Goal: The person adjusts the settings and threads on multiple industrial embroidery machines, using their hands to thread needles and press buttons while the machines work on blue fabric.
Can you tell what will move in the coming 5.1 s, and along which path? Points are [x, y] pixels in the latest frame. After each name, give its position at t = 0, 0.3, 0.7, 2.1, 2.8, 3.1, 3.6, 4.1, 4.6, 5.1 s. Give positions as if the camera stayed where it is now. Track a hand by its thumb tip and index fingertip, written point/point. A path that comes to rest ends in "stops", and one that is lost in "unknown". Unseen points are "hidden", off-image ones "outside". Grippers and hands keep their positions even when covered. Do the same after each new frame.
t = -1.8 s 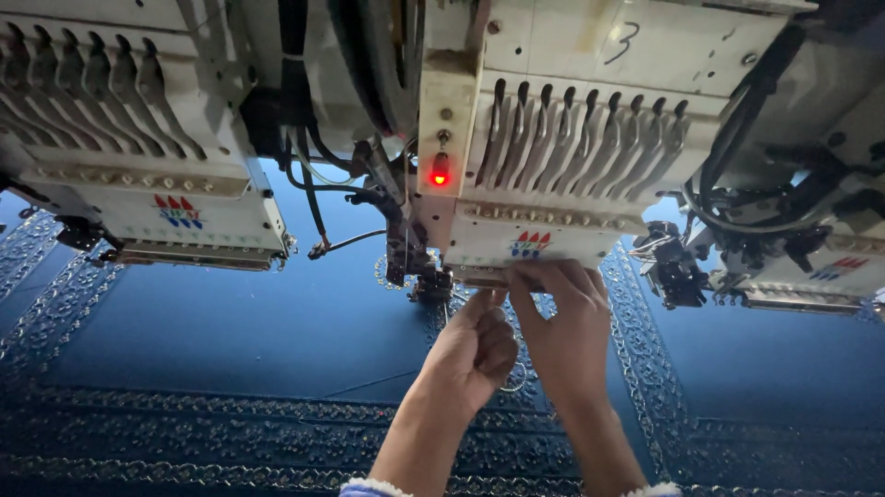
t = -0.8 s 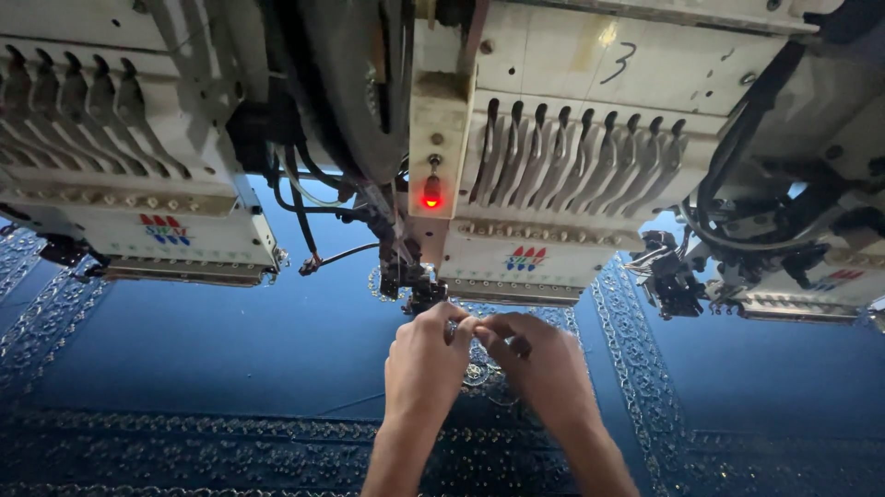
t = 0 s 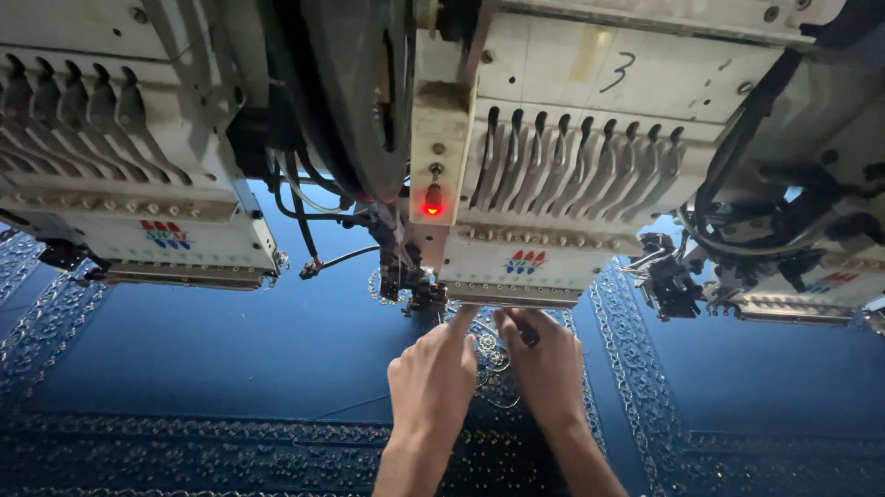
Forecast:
thin embroidery thread: [484, 312] [480, 321] [491, 362] [486, 406] [483, 413] [481, 416] [478, 423] [475, 385] [490, 385] [484, 381]
left hand: [470, 343]/[480, 292] [462, 341]/[470, 316] [487, 343]/[497, 356] [475, 453]/[460, 471] [423, 451]/[437, 450] [515, 366]/[513, 368] [505, 445]/[493, 440] [464, 348]/[465, 361] [487, 371]/[460, 406] [472, 371]/[474, 377]
right hand: [500, 318]/[498, 315] [497, 334]/[487, 327] [489, 465]/[471, 477] [504, 374]/[501, 385] [509, 450]/[510, 456] outside [460, 483]/[435, 466] [502, 383]/[497, 409] [507, 390]/[494, 410] [504, 390]/[492, 394]

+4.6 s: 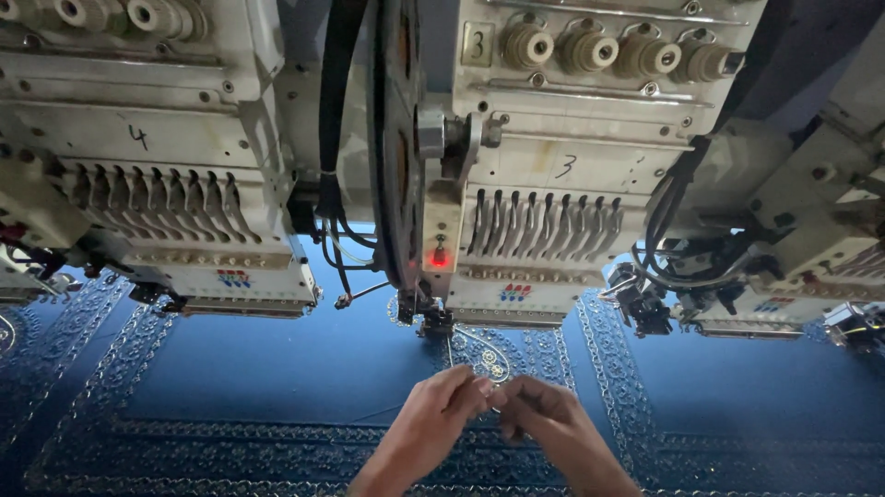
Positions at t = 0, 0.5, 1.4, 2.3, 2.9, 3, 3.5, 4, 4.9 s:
thin embroidery thread: [488, 392] [485, 390] [490, 387] [490, 383] [474, 340] stops
left hand: [485, 381]/[465, 408] [474, 381]/[476, 386] [486, 387]/[482, 405] [491, 361]/[479, 410] [458, 343]/[461, 364] stops
right hand: [502, 396]/[492, 412] [501, 397]/[492, 400] [497, 396]/[494, 400] [502, 395]/[491, 399] [492, 348]/[494, 348] [492, 341]/[493, 338] [488, 344]/[495, 337] [483, 351]/[489, 345] [487, 343]/[493, 335]

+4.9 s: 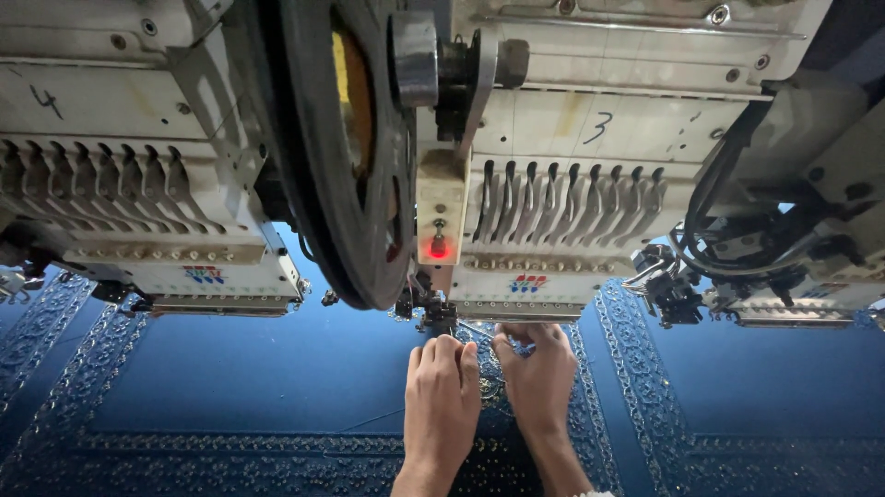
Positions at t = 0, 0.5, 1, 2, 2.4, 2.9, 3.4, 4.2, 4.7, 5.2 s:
thin embroidery thread: [477, 333] [477, 333] [478, 333] [477, 332] [477, 333] [478, 333] [479, 332] [478, 332] [477, 333] [524, 384]
left hand: [468, 345]/[466, 368] [469, 345]/[467, 369] [469, 345]/[467, 366] [470, 348]/[466, 366] [469, 348]/[466, 365] [469, 348]/[466, 366] [469, 349]/[466, 364] [469, 354]/[470, 356] [469, 354]/[469, 355] [529, 371]/[527, 357]

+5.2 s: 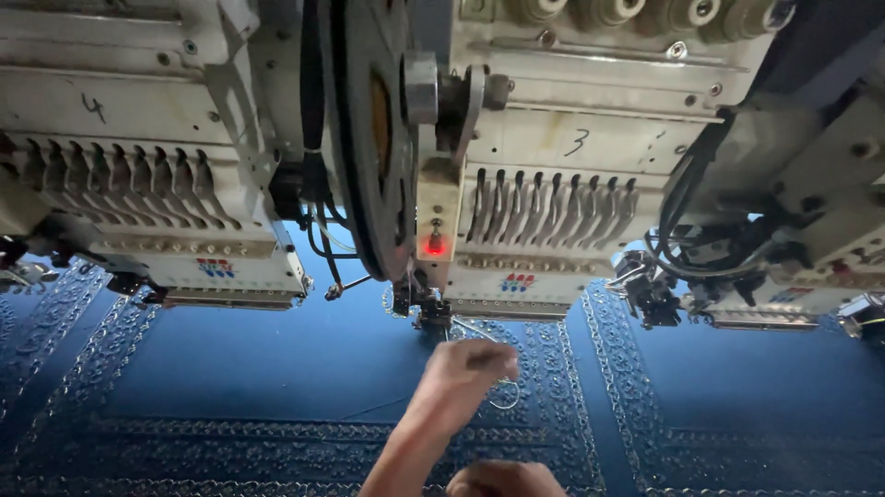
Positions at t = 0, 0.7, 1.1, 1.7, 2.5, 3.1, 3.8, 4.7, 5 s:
thin embroidery thread: [509, 376] [475, 400] [477, 382] [482, 386] [473, 374] [487, 381] [489, 380] [469, 331] [468, 332]
left hand: [513, 362]/[512, 351] [480, 394]/[479, 398] [467, 366]/[468, 363] [477, 376]/[464, 404] [455, 351]/[459, 383] [480, 374]/[476, 393] [484, 380]/[486, 387] [454, 337]/[445, 356] [453, 339]/[446, 361]

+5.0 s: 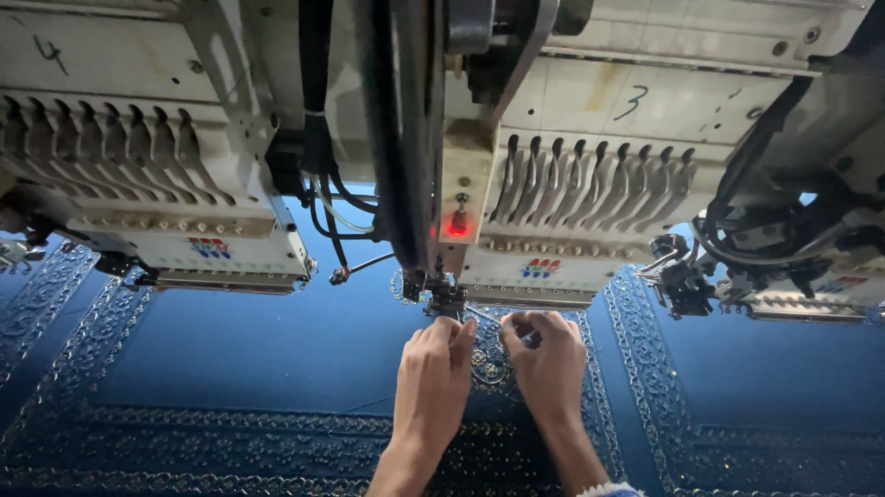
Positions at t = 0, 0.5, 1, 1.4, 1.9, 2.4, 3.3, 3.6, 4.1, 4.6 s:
left hand: [474, 327]/[465, 350] [474, 330]/[467, 346] [491, 318]/[491, 316] [498, 306]/[492, 314] [483, 317]/[485, 319] [485, 320]/[483, 316] [485, 321]/[482, 315] [487, 321]/[482, 314] [486, 328]/[482, 313] [485, 328]/[485, 326]

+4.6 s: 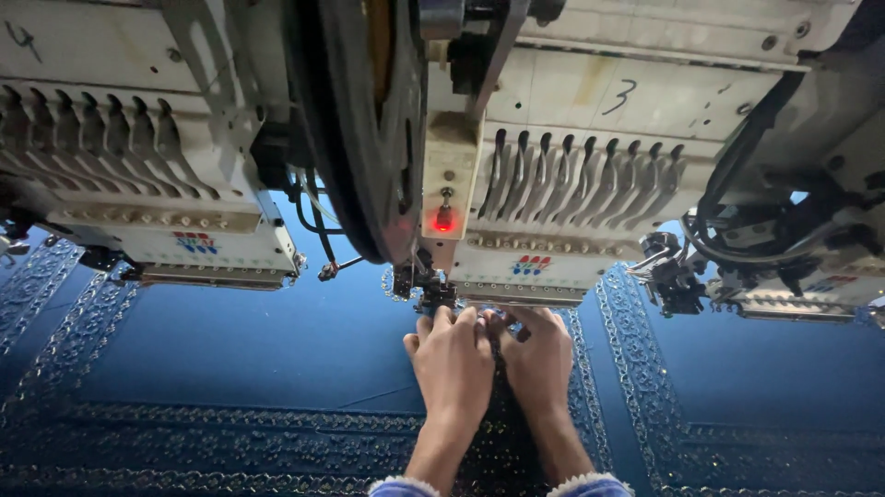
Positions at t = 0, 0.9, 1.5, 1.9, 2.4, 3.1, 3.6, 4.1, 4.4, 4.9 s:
thin embroidery thread: [489, 313] [490, 310] [496, 342] [479, 366] [501, 342] [499, 321] hidden hidden hidden hidden
left hand: [478, 325]/[479, 323] [453, 313]/[466, 322] [490, 443]/[501, 468] [470, 378]/[463, 385] [500, 424]/[500, 423] [476, 403]/[476, 414] [451, 447]/[437, 461] [493, 491]/outside [444, 496]/outside [523, 428]/[531, 433]
right hand: [497, 319]/[498, 305] [523, 312]/[516, 304] [502, 339]/[494, 337] [510, 490]/[489, 471] [523, 293]/[513, 294] [505, 281]/[499, 308] [499, 367]/[488, 344] [527, 496]/[516, 453] unknown

